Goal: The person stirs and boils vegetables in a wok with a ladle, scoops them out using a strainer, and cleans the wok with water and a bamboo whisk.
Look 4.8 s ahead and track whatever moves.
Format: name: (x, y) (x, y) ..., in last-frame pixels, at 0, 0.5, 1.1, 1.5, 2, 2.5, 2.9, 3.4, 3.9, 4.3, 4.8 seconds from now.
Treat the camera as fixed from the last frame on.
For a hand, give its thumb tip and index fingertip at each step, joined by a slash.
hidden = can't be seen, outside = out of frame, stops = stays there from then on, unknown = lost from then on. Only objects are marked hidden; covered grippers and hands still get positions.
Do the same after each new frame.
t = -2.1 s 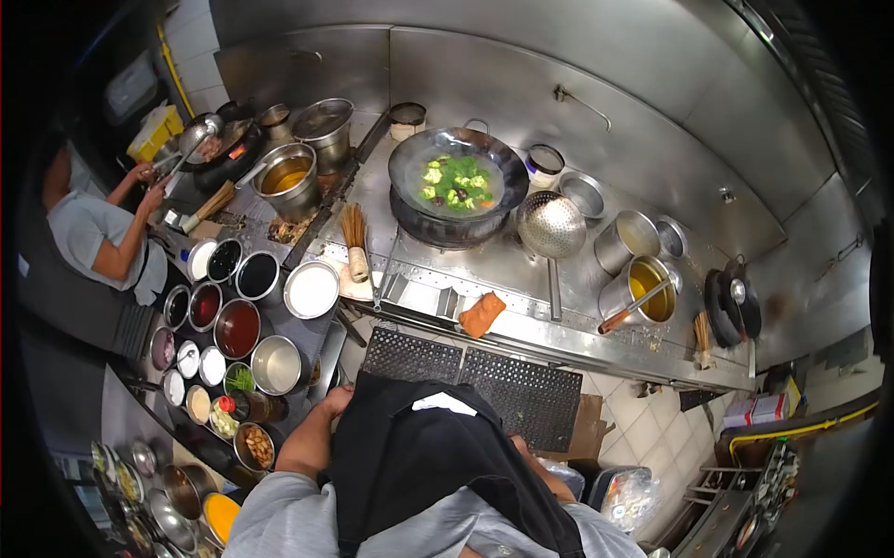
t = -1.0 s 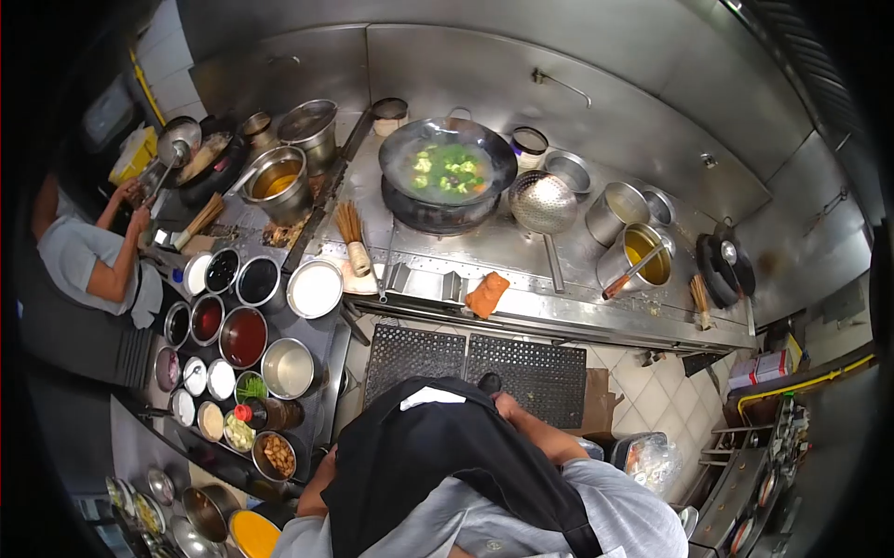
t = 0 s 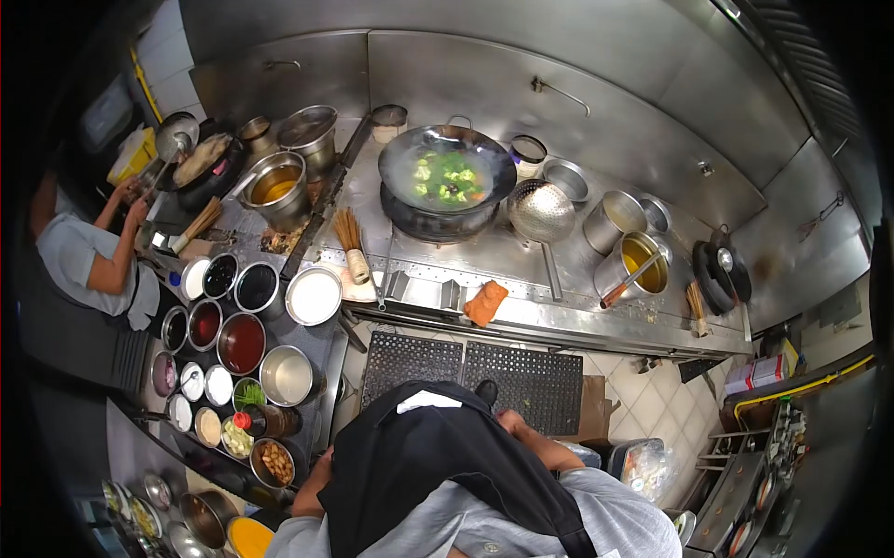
long steel ladle with wooden handle: (633, 278) (633, 278) (633, 278) (633, 278) (633, 278) (633, 278) (633, 278) (633, 278) (633, 278) (633, 278) (607, 233)
left hand: (347, 462)/(346, 465) (347, 459)/(347, 461) (347, 461)/(346, 463) (345, 462)/(344, 464) (342, 462)/(342, 463) (345, 459)/(345, 460) (348, 457)/(348, 457) (349, 453)/(349, 452) (349, 444)/(349, 444) (346, 391)/(348, 390) (484, 274)/(484, 269)
right hand: (488, 422)/(494, 419) (488, 428)/(494, 422) (490, 426)/(494, 423) (488, 425)/(494, 422) (489, 425)/(493, 423) (487, 425)/(493, 421) (491, 426)/(495, 419) (493, 421)/(497, 418) (501, 412)/(498, 418) (632, 305)/(613, 305) (582, 276)/(581, 277)

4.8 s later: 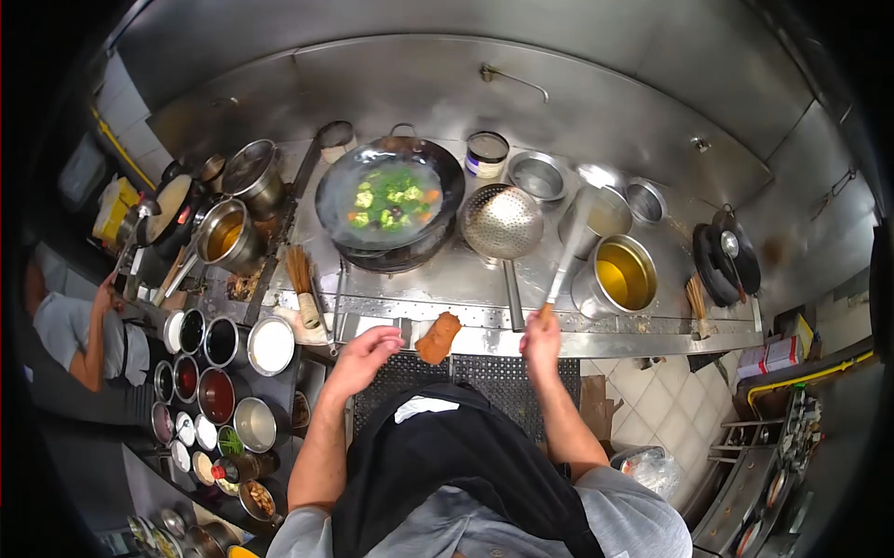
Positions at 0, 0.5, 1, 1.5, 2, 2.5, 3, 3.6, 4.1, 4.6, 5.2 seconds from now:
long steel ladle with wooden handle: (570, 251) (494, 168) (540, 167) (562, 160) (565, 157) (559, 159) (560, 160) (363, 194) (324, 264) (328, 222) (323, 243)
left hand: (392, 343)/(398, 333) (389, 315)/(393, 303) (345, 344)/(350, 338) (359, 333)/(364, 327) (364, 331)/(369, 326) (353, 342)/(356, 334) (362, 340)/(367, 332) (342, 311)/(345, 290) (277, 336)/(278, 309) (310, 285)/(305, 265) (315, 314)/(306, 295)
right hand: (532, 316)/(532, 316) (489, 260)/(491, 255) (527, 205)/(520, 198) (563, 214)/(564, 212) (567, 211)/(569, 209) (562, 209)/(561, 204) (547, 218)/(549, 212) (396, 313)/(397, 283) (489, 462)/(494, 456) (472, 417)/(481, 413) (483, 415)/(484, 412)

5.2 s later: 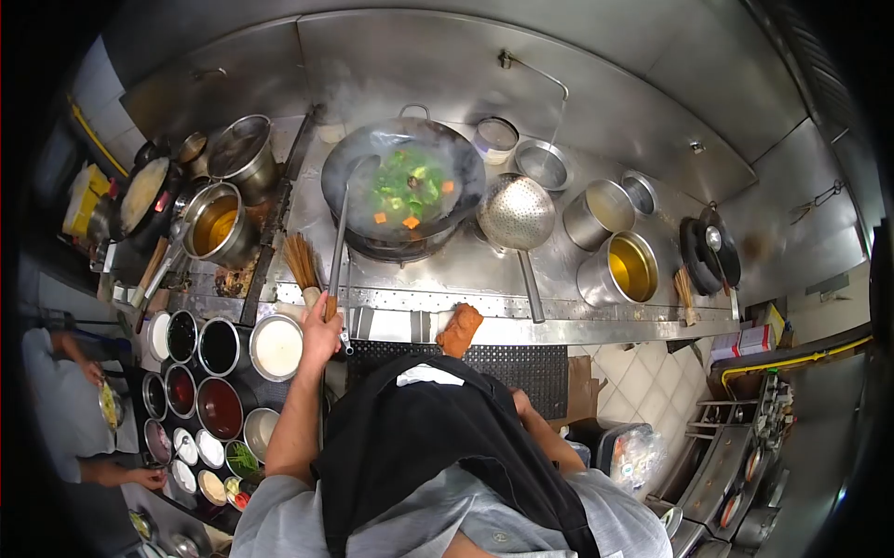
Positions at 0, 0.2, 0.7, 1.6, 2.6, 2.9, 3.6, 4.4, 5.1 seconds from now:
left hand: (340, 315)/(326, 293) (353, 324)/(334, 303) (358, 330)/(341, 312) unknown

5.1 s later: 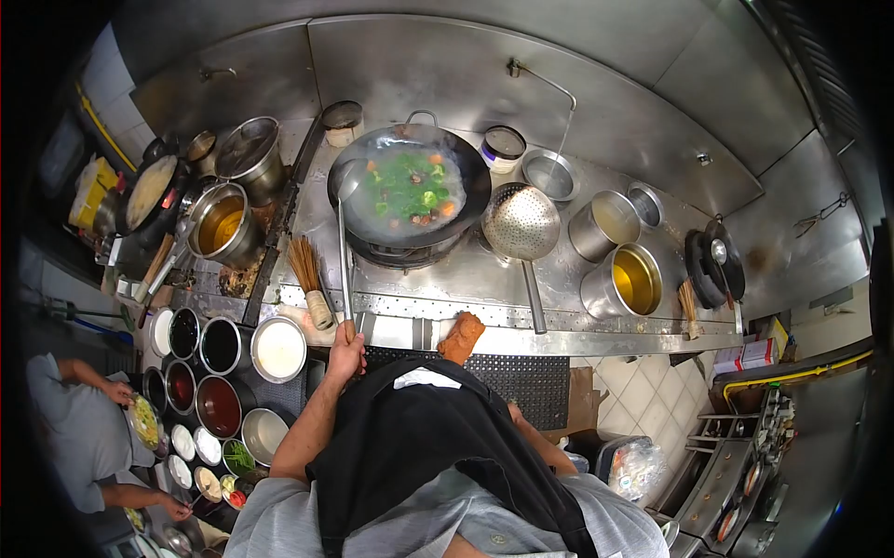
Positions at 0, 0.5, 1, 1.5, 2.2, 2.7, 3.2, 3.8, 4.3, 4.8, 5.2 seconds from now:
left hand: (361, 335)/(354, 325) (362, 335)/(355, 325) (362, 336)/(356, 326) (362, 334)/(356, 324) (358, 335)/(353, 324) (353, 341)/(347, 329) (339, 338)/(335, 328) (326, 335)/(331, 334) (341, 332)/(348, 331) (347, 333)/(354, 332) (334, 334)/(344, 332)
right hand: (487, 416)/(489, 410) (486, 418)/(489, 411) (486, 418)/(489, 410) (495, 394)/(501, 390) (533, 378)/(535, 373) (526, 379)/(524, 375) (510, 440)/(506, 441) (521, 405)/(518, 403) (529, 403)/(525, 402) (542, 390)/(537, 389) (506, 396)/(503, 395)

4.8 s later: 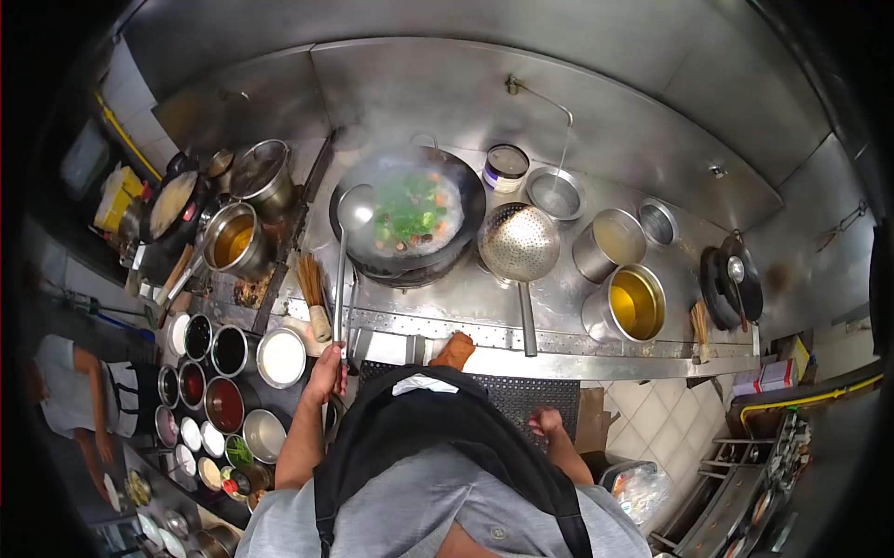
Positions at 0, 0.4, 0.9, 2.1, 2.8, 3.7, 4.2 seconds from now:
long steel ladle with wooden handle: (341, 272) (336, 273) (334, 273) (371, 245) (360, 268) (354, 274) (353, 272)
left hand: (337, 347)/(345, 346) (325, 348)/(336, 347) (324, 346)/(331, 349) (344, 323)/(342, 309) (339, 340)/(327, 321) (352, 355)/(348, 347) (353, 354)/(349, 347)
right hand: (535, 412)/(530, 411) (499, 416)/(496, 415) (508, 427)/(505, 426) (507, 438)/(504, 437) (505, 428)/(501, 425) (501, 427)/(497, 427) (497, 425)/(495, 423)

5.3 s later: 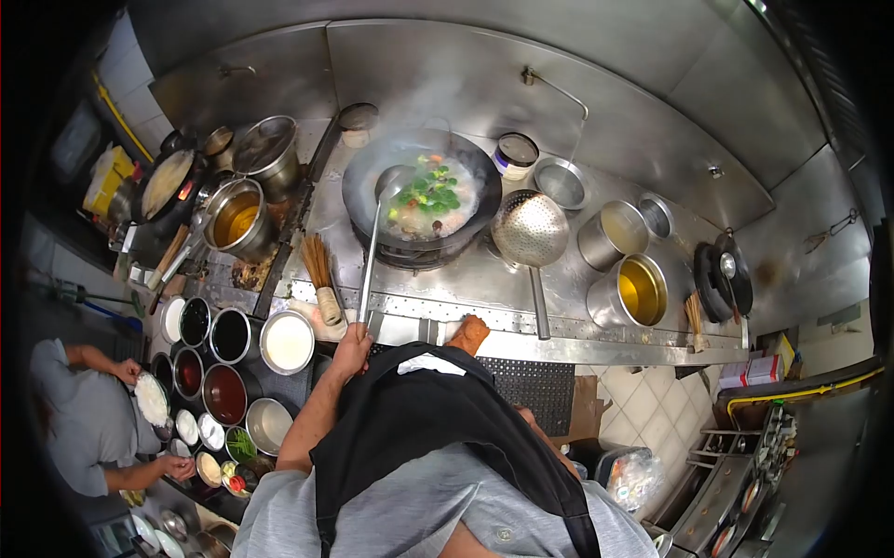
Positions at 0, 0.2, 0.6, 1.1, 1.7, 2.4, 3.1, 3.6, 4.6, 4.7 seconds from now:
long steel ladle with wooden handle: (372, 252) (371, 252) (371, 251) (370, 252) (370, 252) (368, 268) (370, 208) (366, 226) (375, 251) (380, 246)
left hand: (370, 336)/(366, 330) (369, 336)/(366, 330) (371, 337)/(367, 334) (369, 336)/(366, 334) (370, 337)/(365, 333) (319, 346)/(317, 316) (353, 276)/(345, 249) (358, 280)/(350, 265) (324, 320)/(330, 286) (338, 308)/(342, 278)
right hand: (505, 410)/(501, 409) (502, 410)/(500, 407) (505, 410)/(502, 410) (503, 413)/(501, 413) (504, 416)/(499, 416) (508, 422)/(506, 421) (507, 430)/(504, 429) (507, 419)/(502, 419) (502, 413)/(499, 408) (502, 415)/(500, 410)

